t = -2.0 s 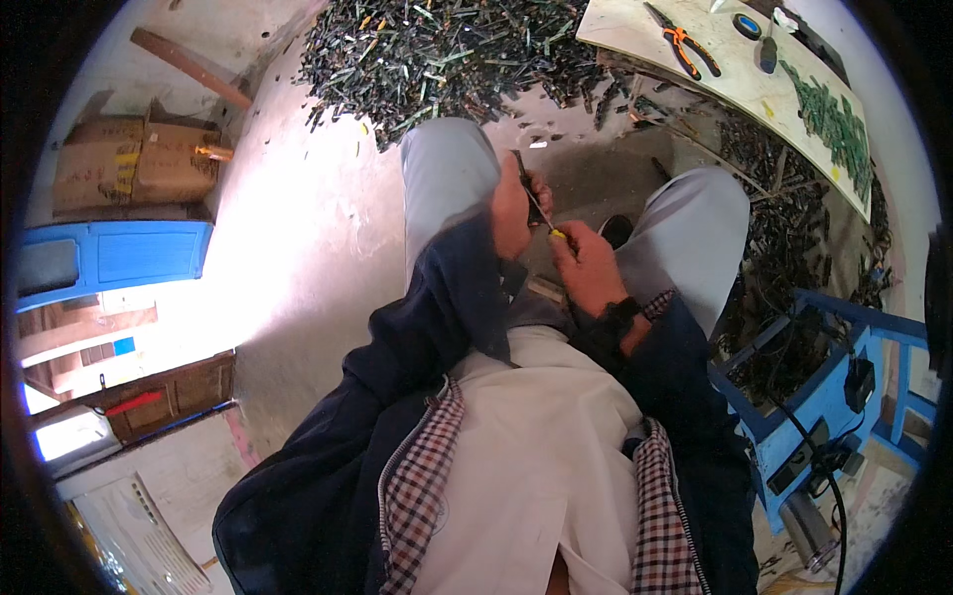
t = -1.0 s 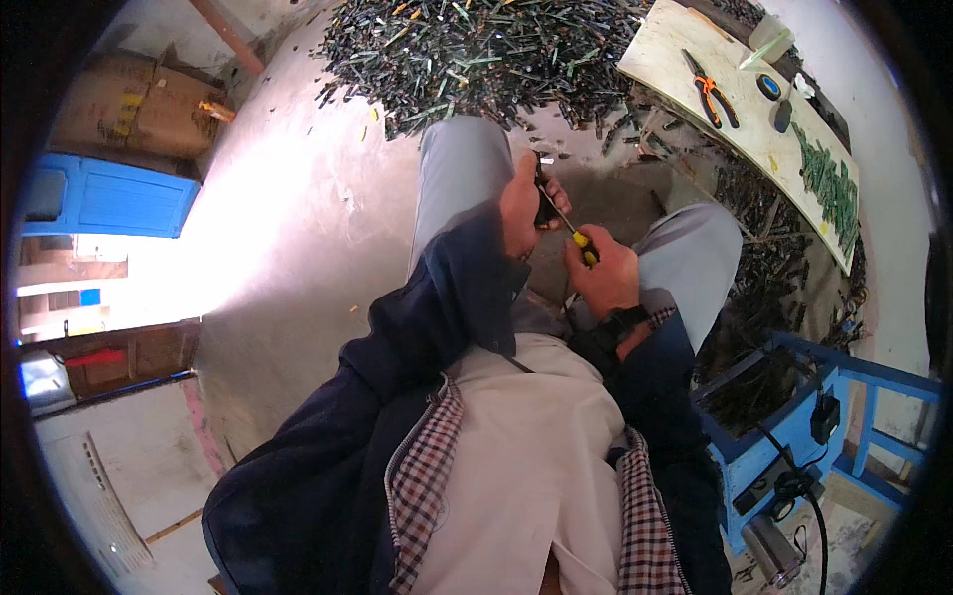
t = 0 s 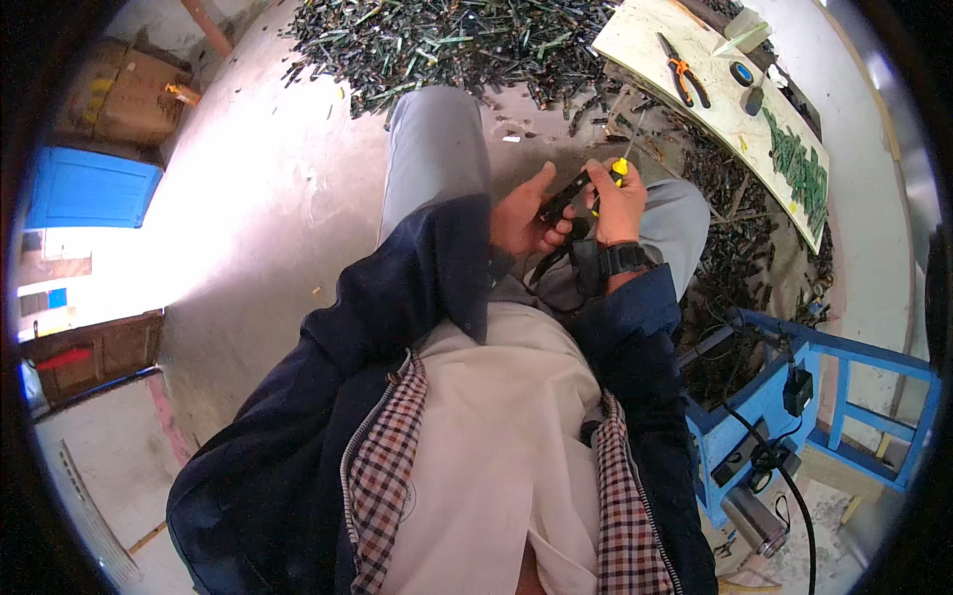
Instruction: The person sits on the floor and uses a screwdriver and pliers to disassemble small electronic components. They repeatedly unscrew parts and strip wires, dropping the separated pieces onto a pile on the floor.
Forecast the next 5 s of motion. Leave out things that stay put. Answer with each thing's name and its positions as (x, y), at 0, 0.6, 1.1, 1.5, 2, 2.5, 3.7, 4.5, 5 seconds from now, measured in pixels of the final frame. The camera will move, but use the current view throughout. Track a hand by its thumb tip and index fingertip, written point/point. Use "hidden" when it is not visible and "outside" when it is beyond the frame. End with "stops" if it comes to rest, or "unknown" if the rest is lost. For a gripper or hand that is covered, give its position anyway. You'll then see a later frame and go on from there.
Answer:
yellow and black screwdriver: (621, 165) (607, 191) (615, 232) (604, 224) (618, 207) (613, 210) (603, 214) (618, 205) (611, 213)
right hand: (591, 164)/(601, 169) (617, 189)/(603, 185) (630, 244)/(625, 230) (623, 233)/(619, 220) (651, 208)/(649, 203) (646, 208)/(644, 210) (624, 224)/(629, 223) (655, 198)/(653, 202) (636, 220)/(639, 221)

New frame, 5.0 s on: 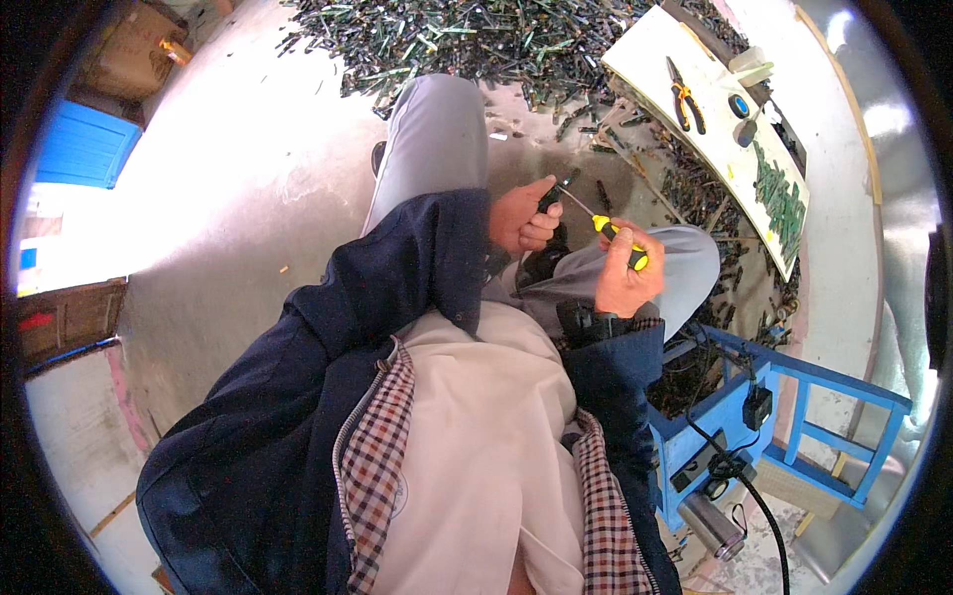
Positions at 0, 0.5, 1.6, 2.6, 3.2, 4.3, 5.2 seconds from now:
yellow and black screwdriver: (600, 223) (602, 216) (607, 229) (556, 216) (580, 235) (566, 222) (567, 227)
slim black electronic component: (555, 192) (548, 198) (555, 200) (538, 171) (553, 186) stops
left hand: (554, 178)/(549, 212) (547, 189)/(541, 218) (556, 184)/(549, 219) (532, 160)/(540, 191) (550, 177)/(547, 207) stops
right hand: (624, 232)/(626, 234) (633, 212)/(630, 215) (638, 233)/(639, 238) (560, 238)/(568, 206) (587, 261)/(588, 231) (574, 247)/(580, 218) (574, 248)/(578, 226)

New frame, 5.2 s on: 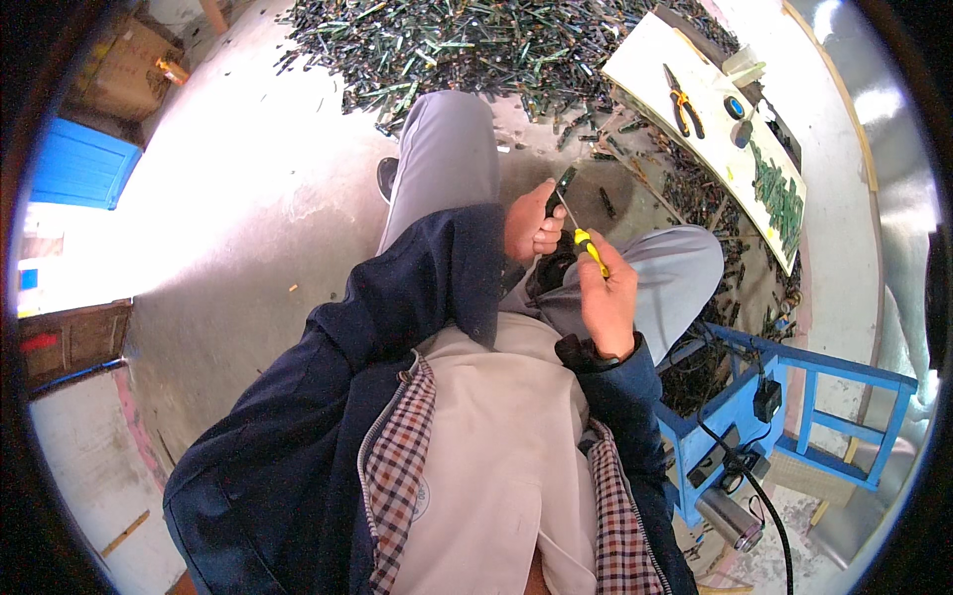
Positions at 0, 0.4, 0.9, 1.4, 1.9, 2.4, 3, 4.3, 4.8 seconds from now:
yellow and black screwdriver: (581, 237) (572, 229) (724, 185) (728, 147) stops
orange and black needle-nose pliers: (681, 100) (681, 100) (681, 100) (681, 100) (681, 101) (617, 204) (594, 259) (583, 236) (582, 238)
right hand: (587, 257)/(590, 235) (577, 258)/(585, 229) (722, 200)/(733, 192) (724, 159)/(733, 153) (669, 116)/(690, 115) (626, 231)/(599, 213) (589, 275)/(583, 266) (599, 241)/(608, 235) (596, 248)/(601, 245)

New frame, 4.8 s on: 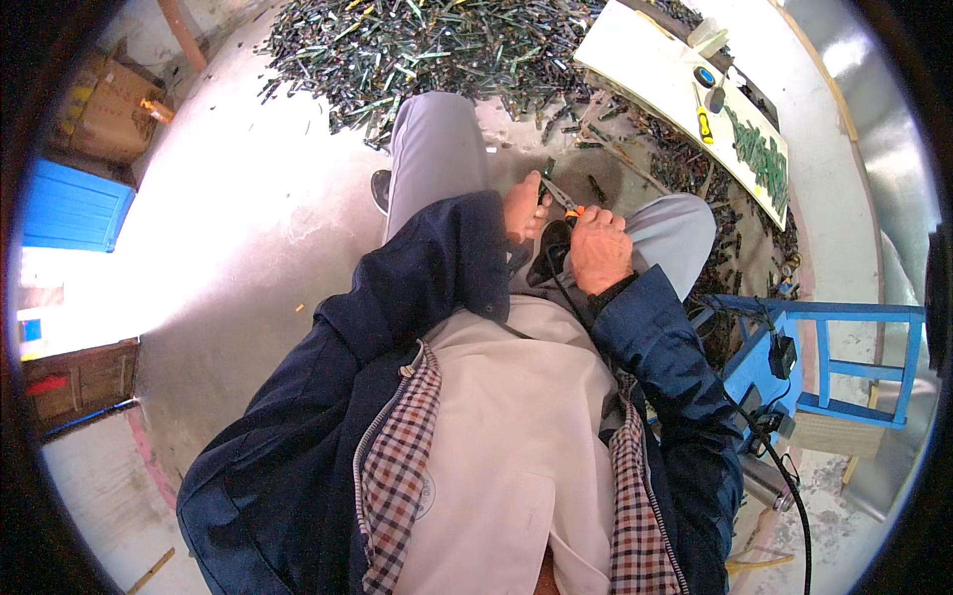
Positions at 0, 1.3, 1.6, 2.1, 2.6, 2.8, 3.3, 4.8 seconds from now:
right hand: (592, 225)/(596, 222) (594, 242)/(603, 243) (595, 237)/(603, 231) (593, 236)/(598, 223) (595, 249)/(591, 255) (602, 254)/(597, 258) (601, 246)/(610, 243) (581, 237)/(591, 228)

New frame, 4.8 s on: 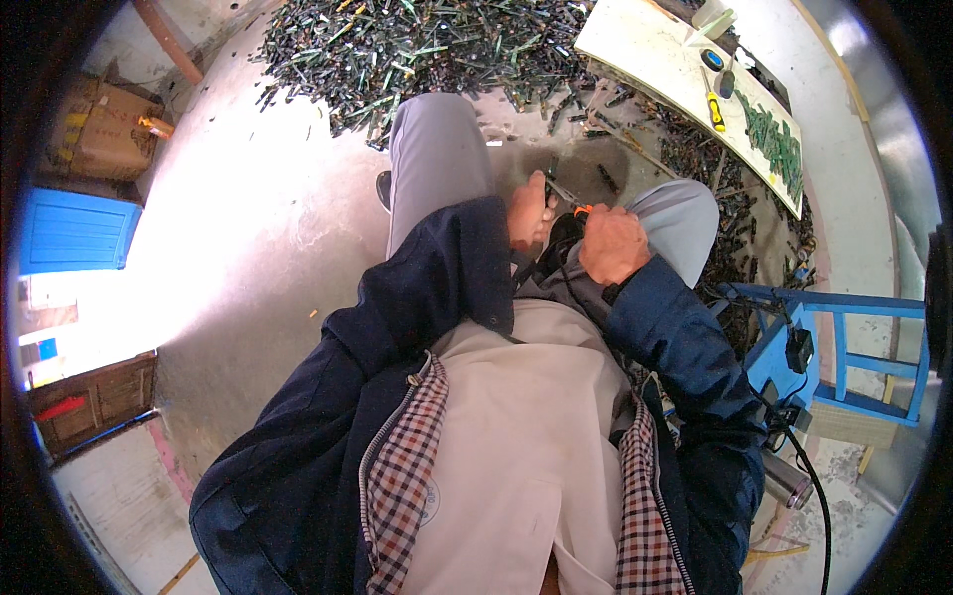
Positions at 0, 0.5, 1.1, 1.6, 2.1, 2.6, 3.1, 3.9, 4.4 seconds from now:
right hand: (592, 234)/(601, 225) (591, 226)/(600, 224) (602, 236)/(610, 228) (602, 236)/(611, 234) (607, 235)/(616, 237) (602, 233)/(610, 227) (601, 234)/(604, 226) (605, 239)/(612, 227) (611, 225)/(615, 218)

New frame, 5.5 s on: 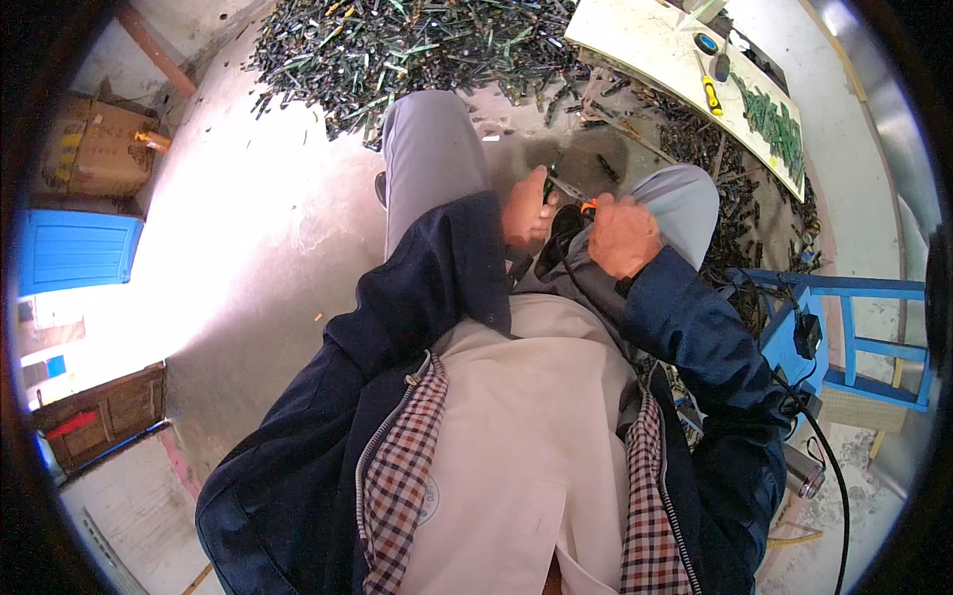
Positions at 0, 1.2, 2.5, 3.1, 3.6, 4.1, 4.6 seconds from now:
orange and black needle-nose pliers: (590, 207) (593, 231) (592, 209) (589, 205) (586, 211) (592, 215) (593, 214)
right hand: (600, 224)/(608, 211) (594, 239)/(587, 253) (603, 229)/(609, 221) (600, 225)/(608, 215) (593, 228)/(603, 224) (596, 232)/(610, 237) (601, 232)/(611, 232)

